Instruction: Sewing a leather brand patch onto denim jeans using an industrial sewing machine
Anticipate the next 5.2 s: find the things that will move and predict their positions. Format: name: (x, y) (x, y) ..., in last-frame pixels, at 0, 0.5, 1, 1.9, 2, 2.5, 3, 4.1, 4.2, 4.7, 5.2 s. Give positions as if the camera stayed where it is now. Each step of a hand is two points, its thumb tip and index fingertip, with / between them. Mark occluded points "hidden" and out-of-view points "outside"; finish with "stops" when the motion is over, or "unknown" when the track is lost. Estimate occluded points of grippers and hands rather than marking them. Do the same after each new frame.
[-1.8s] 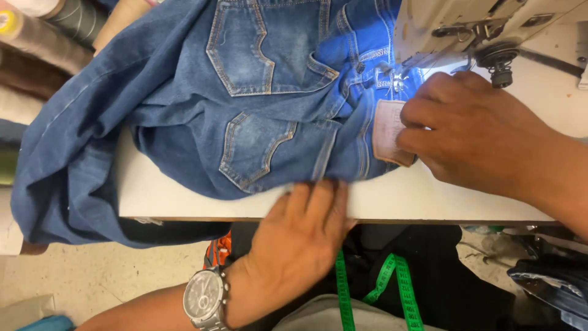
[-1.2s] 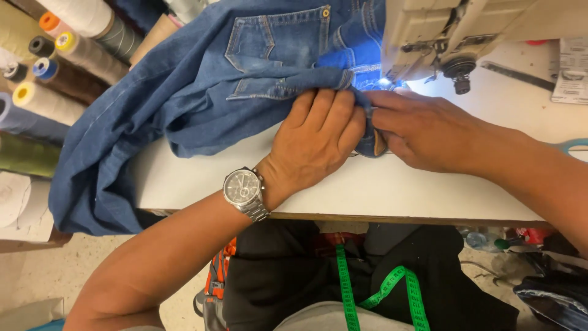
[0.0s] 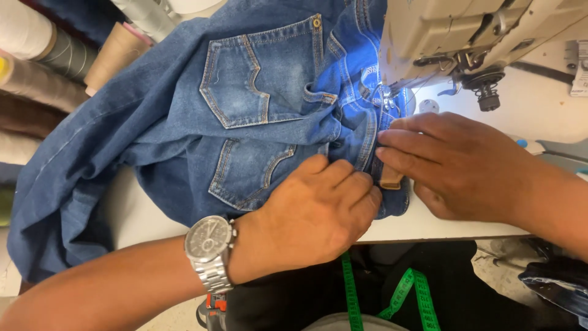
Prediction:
blue denim jeans with leather patch: (230, 133) (232, 128) (232, 127) (237, 121) (237, 120) (234, 120) (237, 117) (233, 103) (230, 105) (229, 96) (221, 98)
left hand: (372, 203)/(369, 197) (397, 153)/(371, 157) (367, 117)/(368, 130) (357, 112)/(353, 115) (376, 141)/(385, 95) (360, 155)/(376, 128) (365, 152)/(372, 121) (363, 132)/(384, 114) (362, 130)/(381, 109) (362, 122)/(381, 102) (358, 109)/(378, 87)
right hand: (416, 176)/(383, 156) (412, 159)/(398, 159) (422, 167)/(399, 155) (427, 167)/(400, 154) (418, 163)/(399, 154) (417, 149)/(401, 145) (405, 158)/(402, 148) (426, 116)/(408, 114) (413, 129)/(405, 116) (413, 105)/(403, 95) (403, 98)/(401, 68)

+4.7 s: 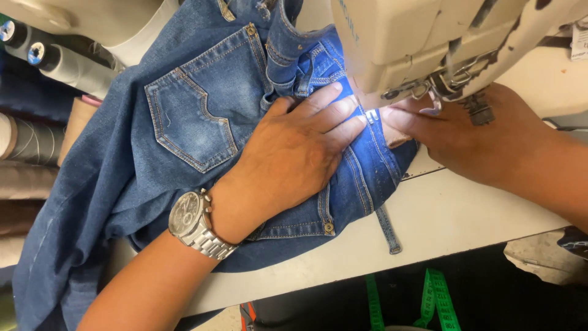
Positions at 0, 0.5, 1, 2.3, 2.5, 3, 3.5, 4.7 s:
blue denim jeans with leather patch: (198, 156) (192, 157) (191, 193) (211, 180) (210, 180) (207, 177) (205, 176) (216, 153)
left hand: (345, 148)/(361, 123) (338, 134)/(354, 105) (357, 293)/(357, 273) (370, 180)/(379, 157) (384, 200)/(370, 154) (383, 182)/(360, 144) (373, 162)/(363, 131) (363, 135)/(367, 140)
right hand: (396, 117)/(384, 105) (384, 110)/(374, 76) (414, 121)/(382, 141) (419, 155)/(404, 155) (417, 155)/(407, 150) (429, 126)/(400, 137) (425, 114)/(388, 117) (415, 152)/(407, 136)

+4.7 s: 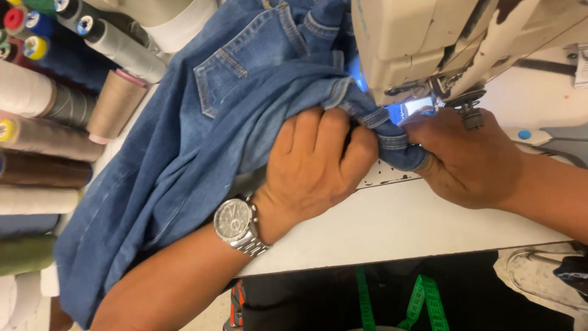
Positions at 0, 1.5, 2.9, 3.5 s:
blue denim jeans with leather patch: (225, 133) (230, 164) (219, 147) (217, 148)
left hand: (355, 130)/(358, 135) (359, 181)/(372, 143) (348, 146)/(366, 127) (352, 149)/(361, 141)
right hand: (406, 156)/(402, 141) (397, 181)/(407, 186) (407, 151)/(401, 155) (397, 154)/(405, 159)

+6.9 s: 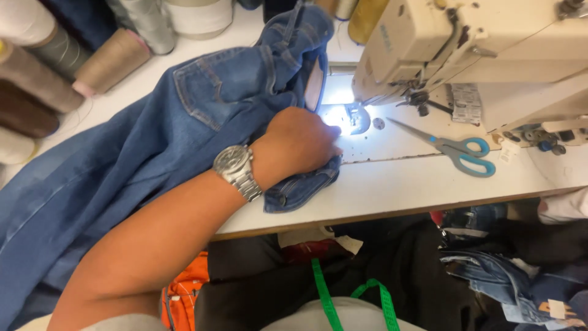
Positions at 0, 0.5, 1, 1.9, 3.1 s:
blue denim jeans with leather patch: (188, 129) (157, 150) (165, 148) (182, 138) (252, 259)
gray and blue scissors: (446, 147) (393, 142) (383, 195) (415, 175) (457, 184)
left hand: (339, 152)/(327, 142) (332, 129)/(336, 143) (340, 129)/(339, 129) (323, 158)/(315, 141) (338, 131)/(321, 148)
right hand: (546, 142)/(551, 133) (393, 143)/(395, 140) (341, 168)/(354, 177) (371, 169)/(385, 165) (408, 170)/(400, 163)

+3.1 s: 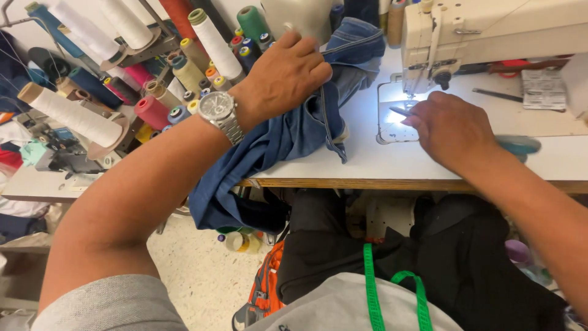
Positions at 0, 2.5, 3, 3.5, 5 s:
blue denim jeans with leather patch: (285, 133) (272, 216) (235, 91) (341, 176) (314, 175)
gray and blue scissors: (461, 130) hidden (485, 153) stops
left hand: (326, 70)/(315, 76) (75, 123)/(17, 127) outside (165, 111)/(156, 99) (176, 165)/(170, 175)

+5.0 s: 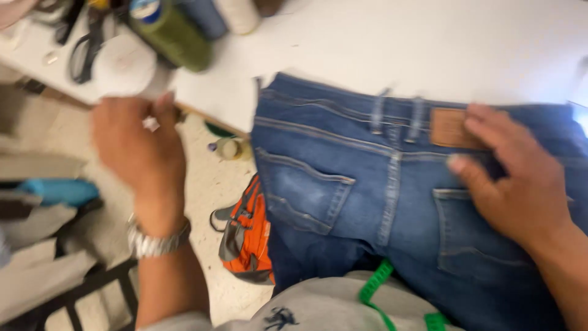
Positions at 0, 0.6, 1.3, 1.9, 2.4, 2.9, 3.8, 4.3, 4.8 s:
blue denim jeans with leather patch: (395, 193) (409, 202) (416, 199) (404, 189) (363, 305) outside outside outside outside
left hand: (167, 95)/(155, 118) (383, 148)/(377, 122) (428, 131)/(429, 122) (310, 93)/(307, 81) (315, 228)/(309, 201) outside outside outside outside
right hand: (456, 162)/(468, 120) (514, 147)/(505, 123) (514, 147)/(485, 134) (484, 157)/(478, 134) (340, 212)/(368, 207) unknown

